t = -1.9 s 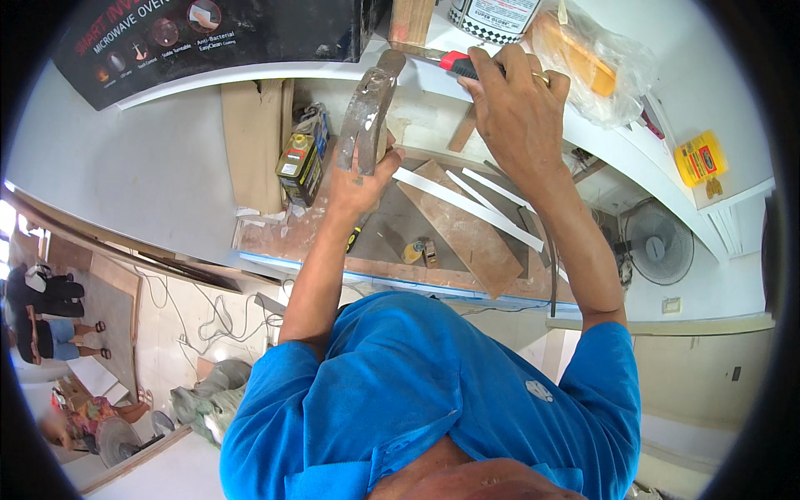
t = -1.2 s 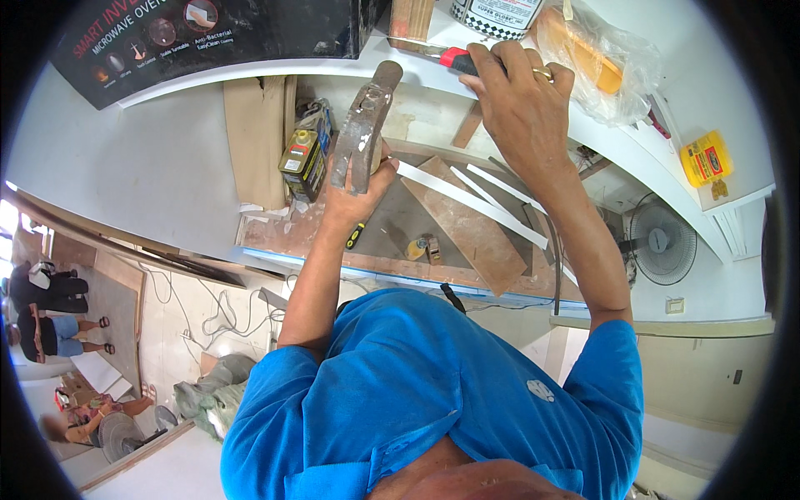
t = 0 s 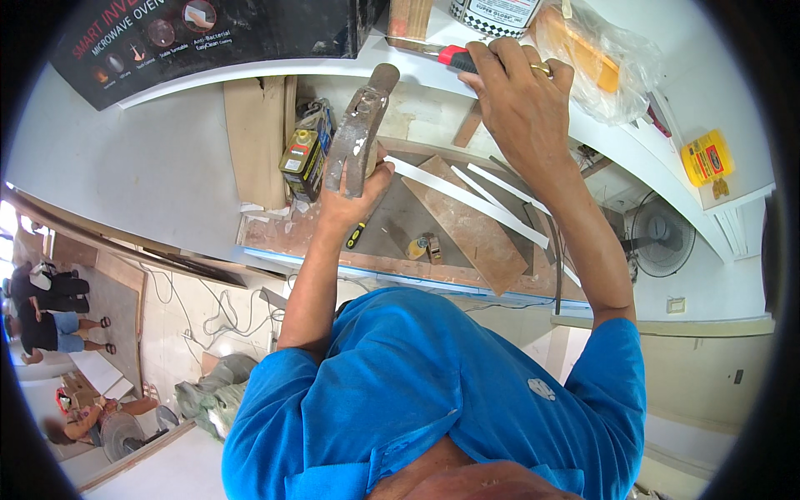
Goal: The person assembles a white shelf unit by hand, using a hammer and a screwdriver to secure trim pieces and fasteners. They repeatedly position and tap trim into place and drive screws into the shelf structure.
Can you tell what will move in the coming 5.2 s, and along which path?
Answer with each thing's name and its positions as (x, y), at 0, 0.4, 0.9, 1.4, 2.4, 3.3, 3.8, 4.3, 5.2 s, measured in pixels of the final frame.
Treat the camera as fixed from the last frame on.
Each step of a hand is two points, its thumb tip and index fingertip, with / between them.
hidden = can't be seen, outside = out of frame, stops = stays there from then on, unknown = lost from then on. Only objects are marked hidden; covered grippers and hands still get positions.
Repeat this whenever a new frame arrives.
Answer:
claw hammer with wooden handle: (361, 135) (364, 136) (364, 138) (361, 127) (362, 139) (363, 142) (363, 143) (365, 146) (373, 115)
left hand: (385, 167)/(377, 156) (389, 169)/(382, 158) (387, 172)/(380, 159) (390, 163)/(382, 151) (384, 173)/(376, 160) (383, 177)/(377, 163) (385, 179)/(377, 164) (384, 181)/(376, 167) (386, 148)/(379, 143)

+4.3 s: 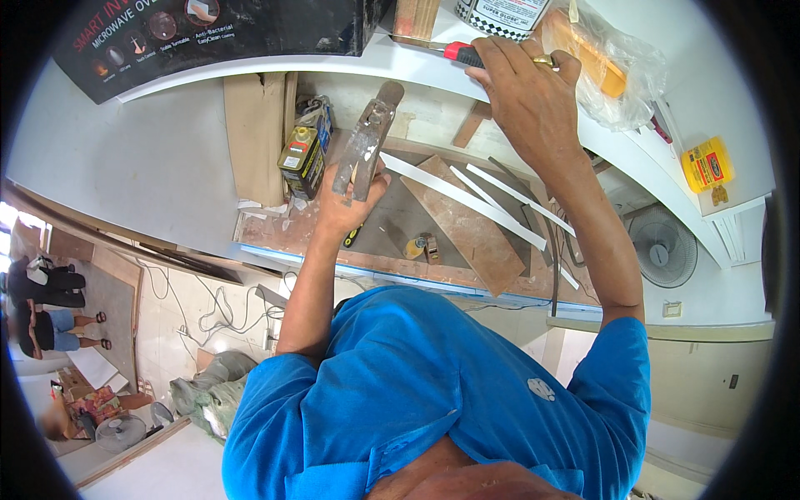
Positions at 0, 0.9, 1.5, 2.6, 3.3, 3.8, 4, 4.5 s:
claw hammer with wooden handle: (365, 145) (375, 114) (373, 114) (361, 211) (381, 228) (386, 231) (389, 233) (408, 244)
red and black utility knife: (464, 52) (465, 53) (465, 55) (526, 194) (504, 332) (470, 254) (425, 195) (354, 79)
left hand: (384, 180)/(376, 166) (386, 147)/(380, 142) (386, 152)/(381, 143) (351, 236)/(351, 224) (372, 241)/(369, 235) (395, 206)/(399, 214) (418, 220)/(413, 176) (359, 109)/(325, 73)
right hand: (472, 70)/(483, 46) (473, 70)/(486, 52) (472, 73)/(484, 50) (531, 211)/(542, 183) (512, 326)/(505, 324) (475, 256)/(474, 242) (418, 199)/(420, 181) (397, 59)/(367, 83)

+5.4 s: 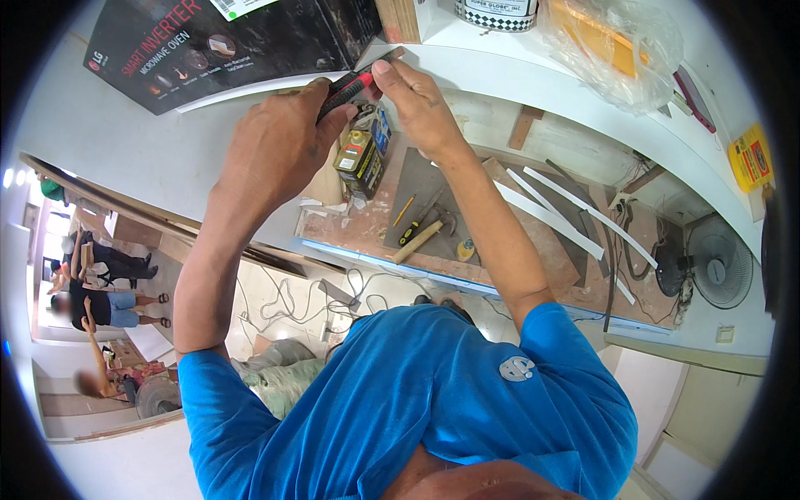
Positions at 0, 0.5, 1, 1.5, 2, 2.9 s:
red and black utility knife: (354, 85) (352, 82) (352, 80) (356, 87) (339, 83) (342, 16)
left hand: (344, 111)/(319, 103) (344, 106)/(319, 98) (341, 102)/(317, 97) (351, 111)/(326, 107) (344, 94)/(325, 127) (337, 26)/(293, 13)
right hand: (380, 64)/(366, 91) (378, 62)/(369, 89) (380, 58)/(359, 84) (382, 63)/(370, 94) (358, 103)/(370, 87) (311, 70)/outside

